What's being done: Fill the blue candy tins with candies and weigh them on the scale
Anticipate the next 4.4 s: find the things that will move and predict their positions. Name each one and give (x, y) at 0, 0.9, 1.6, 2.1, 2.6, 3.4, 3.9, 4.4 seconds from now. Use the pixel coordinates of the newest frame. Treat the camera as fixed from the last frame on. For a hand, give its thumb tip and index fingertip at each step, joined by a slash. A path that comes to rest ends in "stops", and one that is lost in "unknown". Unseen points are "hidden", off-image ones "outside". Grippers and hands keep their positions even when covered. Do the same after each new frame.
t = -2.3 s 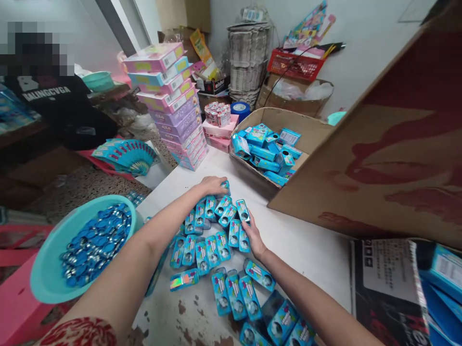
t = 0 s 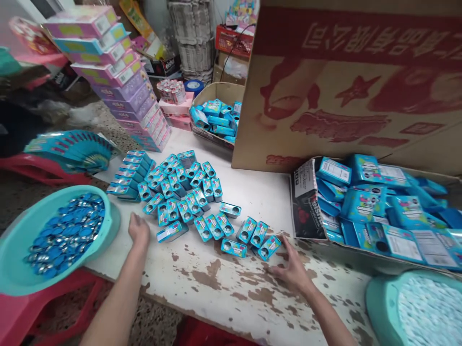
bunch of upright blue candy tins: (184, 197) (196, 209) (170, 204) (163, 202) (157, 202) (148, 199) (217, 200) (217, 200)
left hand: (143, 216)/(133, 210) (220, 255)/(182, 256) (187, 244)/(146, 250) (180, 248)/(142, 260) (186, 234)/(143, 252) (127, 258)/(108, 265) unknown
right hand: (270, 264)/(282, 234) (235, 253)/(233, 206) (194, 244)/(191, 198) (223, 181)/(226, 172) (193, 177)/(200, 166) (168, 250)/(197, 214) (197, 265)/(206, 236) outside/(340, 343)

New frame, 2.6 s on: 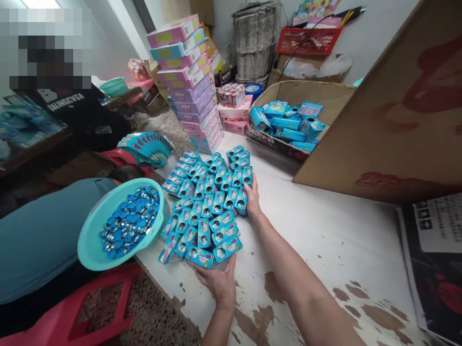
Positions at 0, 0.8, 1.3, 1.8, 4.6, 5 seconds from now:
bunch of upright blue candy tins: (207, 207) (203, 204) (315, 256) stops
left hand: (231, 251)/(187, 259) (172, 262)/(154, 261) unknown
right hand: (246, 184)/(254, 173) (213, 267)/(248, 231) (245, 303)/(258, 265) outside unknown

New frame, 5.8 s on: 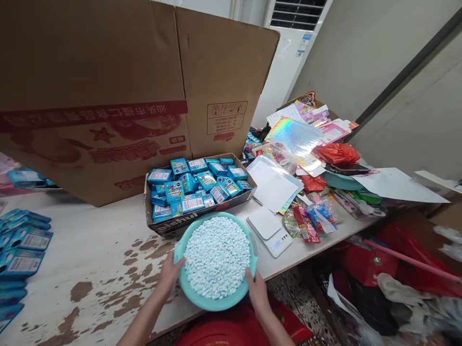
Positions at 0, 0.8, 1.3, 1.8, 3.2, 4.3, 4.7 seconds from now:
white digital scale: (269, 231) (264, 235) (255, 240) stops
blue candy tin: (192, 203) (192, 203) (192, 203) (191, 201) hidden (243, 270) (239, 278)
left hand: (184, 255)/(180, 249) (173, 244)/(168, 252) (193, 215)/(183, 206) (195, 202)/(189, 192) (225, 262)/(229, 248) (219, 244)/(216, 245) (211, 247)/(208, 248)
right hand: (248, 267)/(245, 270) (274, 225)/(270, 228) (265, 235)/(267, 234) (263, 263)/(262, 256) unknown

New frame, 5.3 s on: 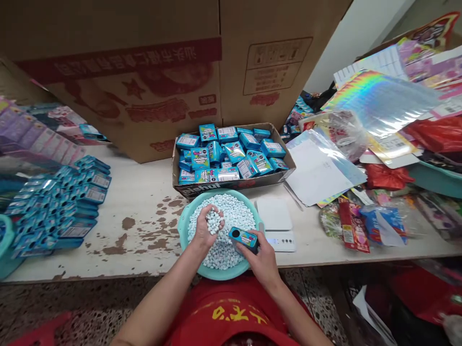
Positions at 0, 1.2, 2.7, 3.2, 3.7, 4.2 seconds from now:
blue candy tin: (244, 239) (227, 233) (245, 233) (231, 233) (232, 230) (234, 228)
left hand: (214, 206)/(217, 212) (220, 203)/(221, 208) (230, 215)/(228, 218) (218, 202)/(217, 210) (218, 198)/(218, 211) (222, 195)/(223, 208)
right hand: (240, 243)/(246, 234) (224, 237)/(227, 229) (242, 236)/(248, 229) (227, 236)/(231, 227) (227, 234)/(232, 225) (230, 232)/(234, 223)

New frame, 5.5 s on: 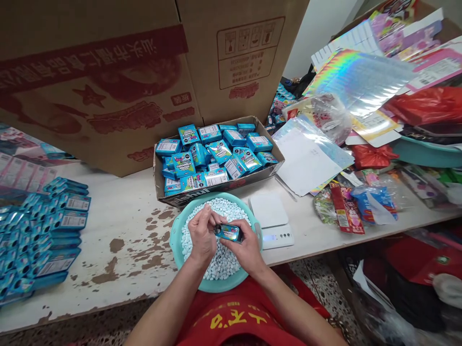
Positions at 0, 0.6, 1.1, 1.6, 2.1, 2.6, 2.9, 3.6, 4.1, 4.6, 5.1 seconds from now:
blue candy tin: (228, 233) (281, 212) (275, 208) stops
blue candy tin: (217, 178) (217, 178) (216, 171) (220, 212) (236, 231) (253, 253) (245, 246) (231, 249) (232, 247) (229, 241) (228, 237)
left hand: (210, 205)/(213, 224) (223, 186)/(224, 182) (221, 180)/(218, 169) (218, 202)/(214, 199) (224, 237)/(219, 233) (224, 224)/(222, 221) (221, 221)/(219, 224) (215, 215)/(215, 228) (216, 215)/(217, 224) (215, 215)/(215, 213) (217, 213)/(219, 211)
right hand: (222, 237)/(227, 226) (279, 214)/(287, 209) (287, 214)/(301, 204) (253, 225)/(260, 212) (239, 238)/(242, 228) (251, 251)/(258, 244) (241, 250)/(248, 239) (225, 254)/(228, 242) (225, 251)/(228, 240) (224, 247)/(228, 237) (224, 242)/(227, 232)

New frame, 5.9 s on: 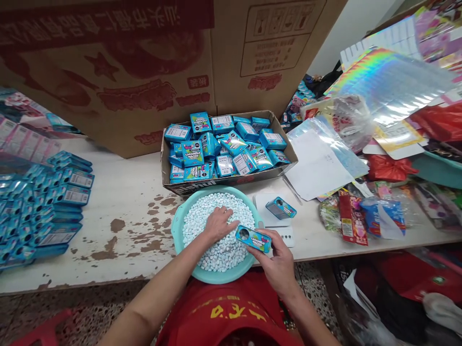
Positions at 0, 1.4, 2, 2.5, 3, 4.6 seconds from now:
blue candy tin: (253, 240) (235, 233) (235, 231) (235, 232) (241, 233) hidden
left hand: (237, 219)/(234, 217) (220, 202)/(220, 210) (224, 200)/(224, 208) (222, 199)/(223, 205) (224, 198)/(225, 204) unknown
right hand: (250, 244)/(256, 231) (228, 240)/(232, 229) (231, 236)/(234, 226) (230, 235)/(233, 225) (234, 236)/(241, 224) (292, 216)/(296, 210)

